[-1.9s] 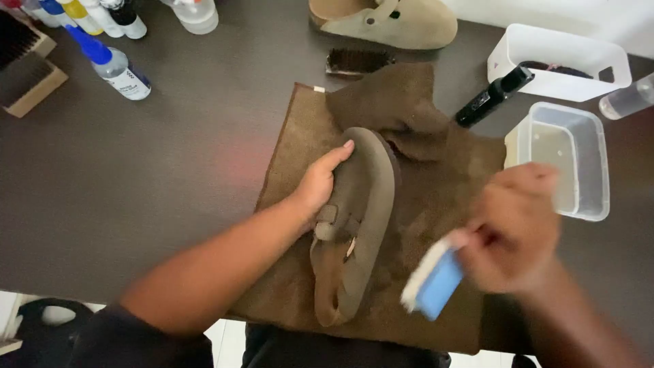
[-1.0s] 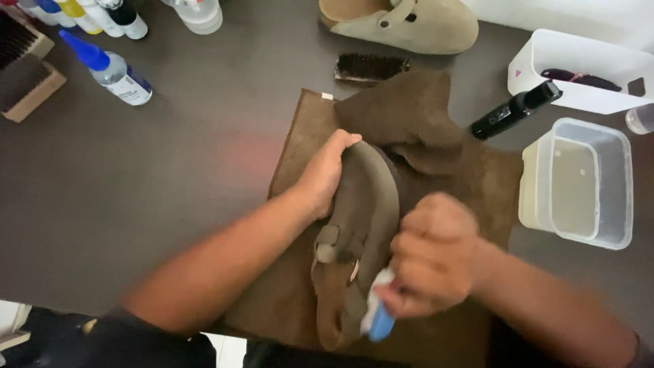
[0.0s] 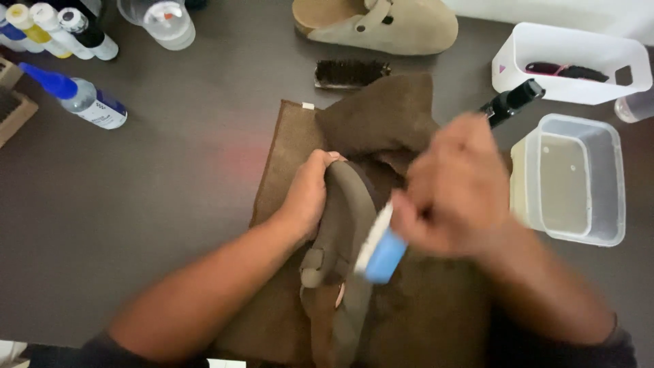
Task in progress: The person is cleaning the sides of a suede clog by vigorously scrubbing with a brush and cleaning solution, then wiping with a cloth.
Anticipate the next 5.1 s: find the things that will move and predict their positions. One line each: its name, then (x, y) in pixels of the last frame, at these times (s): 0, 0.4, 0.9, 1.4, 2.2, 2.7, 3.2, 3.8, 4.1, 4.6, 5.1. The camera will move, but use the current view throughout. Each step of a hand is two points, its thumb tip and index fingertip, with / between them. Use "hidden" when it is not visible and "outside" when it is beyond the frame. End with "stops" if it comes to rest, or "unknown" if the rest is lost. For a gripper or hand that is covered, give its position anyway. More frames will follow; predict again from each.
blue scrub brush with white bristles: (383, 248) (364, 301) (376, 318) (374, 261) (345, 333) (360, 344) (375, 237) (357, 347) (355, 279) (361, 296) (347, 307)
left hand: (328, 158)/(343, 170) (330, 155)/(343, 172) (333, 157)/(345, 174) (325, 156)/(333, 173) (326, 153)/(330, 174) (328, 153)/(333, 173) (328, 151)/(331, 174) (327, 154)/(328, 175) (328, 154)/(337, 173) stops
right hand: (397, 191)/(416, 202) (376, 245)/(394, 244) (364, 281)/(389, 281) (390, 230)/(408, 239) (357, 277)/(388, 280) (355, 298)/(370, 301) (382, 205)/(397, 217) (350, 292)/(366, 291) (339, 311)/(365, 332) (367, 248)/(395, 270) (370, 263)/(382, 266)

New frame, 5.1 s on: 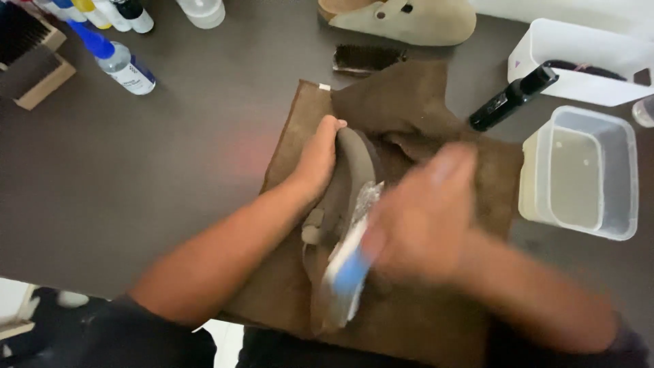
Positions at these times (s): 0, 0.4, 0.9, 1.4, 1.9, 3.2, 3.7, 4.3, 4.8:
blue scrub brush with white bristles: (350, 263) (343, 311) (352, 328) (377, 206) (368, 212) (381, 182) (345, 286) (391, 184) (341, 313)
left hand: (340, 118)/(346, 142) (341, 119)/(346, 141) (340, 119)/(345, 142) (347, 120)/(351, 139) (340, 121)/(345, 143) (355, 117)/(352, 130) (340, 125)/(344, 142) (340, 121)/(346, 142) (339, 120)/(341, 141)
right hand: (376, 220)/(388, 227) (375, 245)/(386, 244) (341, 276)/(366, 279) (386, 173)/(396, 184) (352, 247)/(363, 257) (395, 149)/(401, 165) (364, 215)/(371, 219) (408, 140)/(412, 152) (363, 250)/(379, 267)

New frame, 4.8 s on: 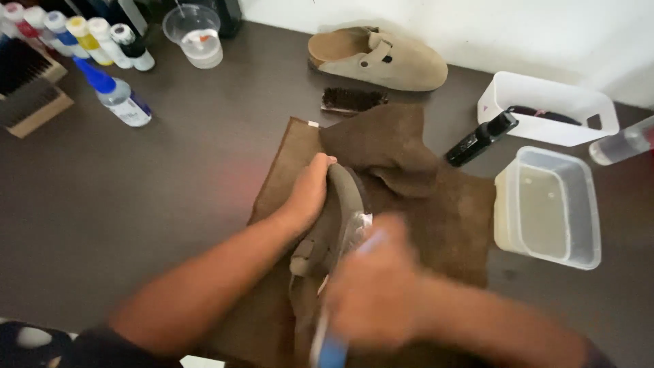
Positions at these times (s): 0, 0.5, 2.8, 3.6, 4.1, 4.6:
blue scrub brush with white bristles: (329, 346) (341, 352) (366, 254) (370, 239) (348, 285) (364, 254)
left hand: (328, 158)/(330, 177) (329, 160)/(329, 182) (339, 160)/(348, 177) (329, 160)/(333, 181) (337, 162)/(339, 174) (333, 158)/(333, 179)
right hand: (350, 281)/(366, 298) (338, 311)/(363, 312) (371, 215)/(385, 231) (376, 200)/(383, 209) (363, 228)/(371, 237) (334, 293)/(359, 299)

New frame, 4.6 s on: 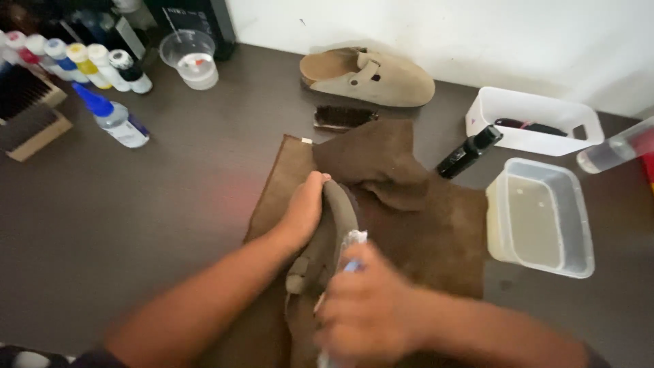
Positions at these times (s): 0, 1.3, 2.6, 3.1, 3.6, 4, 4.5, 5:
blue scrub brush with white bristles: (352, 268) (359, 247) (340, 255) (341, 319) (357, 245) (358, 247) (310, 367) (334, 346)
right hand: (322, 308)/(347, 313) (373, 212)/(379, 225) (313, 292)/(338, 311) (334, 268)/(343, 277) (371, 209)/(389, 230) (371, 209)/(381, 230) (331, 313)/(341, 316) (339, 298)/(361, 306)

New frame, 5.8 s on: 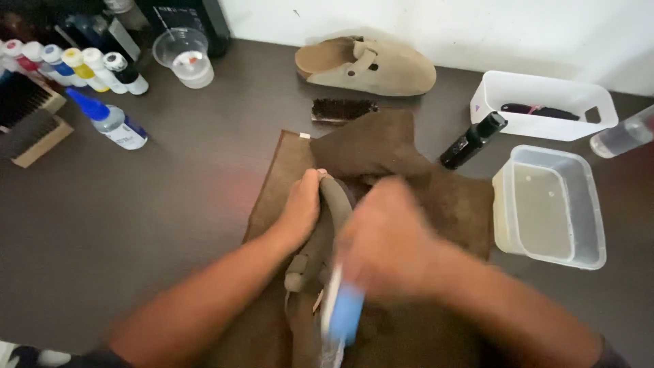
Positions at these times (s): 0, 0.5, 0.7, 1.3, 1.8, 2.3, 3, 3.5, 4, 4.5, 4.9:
blue scrub brush with white bristles: (343, 307) (351, 238) (332, 340) (344, 256) outside (323, 360) (324, 295) (328, 346) (348, 253) (320, 329) (320, 345)
right hand: (339, 259)/(363, 275) (359, 196)/(380, 210) (331, 274)/(349, 284) (359, 211)/(382, 233) (329, 321)/(352, 340) (330, 312)/(339, 314) (312, 343)/(336, 353) (320, 295)/(351, 308) (355, 221)/(372, 236) (336, 269)/(343, 274) (334, 278)/(353, 290)

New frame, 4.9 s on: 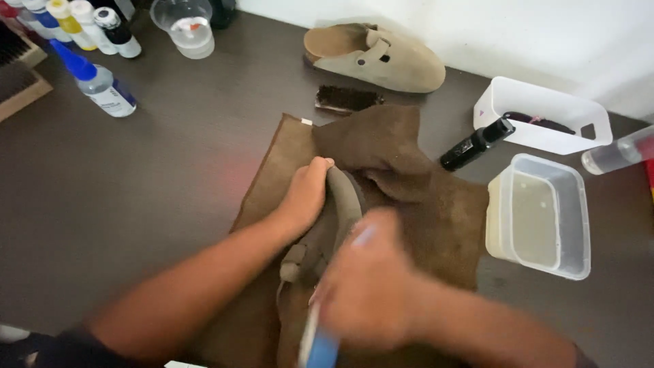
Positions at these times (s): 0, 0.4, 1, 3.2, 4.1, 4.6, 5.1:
blue scrub brush with white bristles: (320, 342) (320, 351) (357, 261) (338, 340) (369, 236) (319, 334) (333, 288)
right hand: (338, 275)/(356, 288) (333, 289)/(347, 303) (363, 223)/(383, 234) (346, 288)/(354, 294) (387, 203)/(402, 224) (351, 276)/(364, 304) (324, 362)/(340, 356)

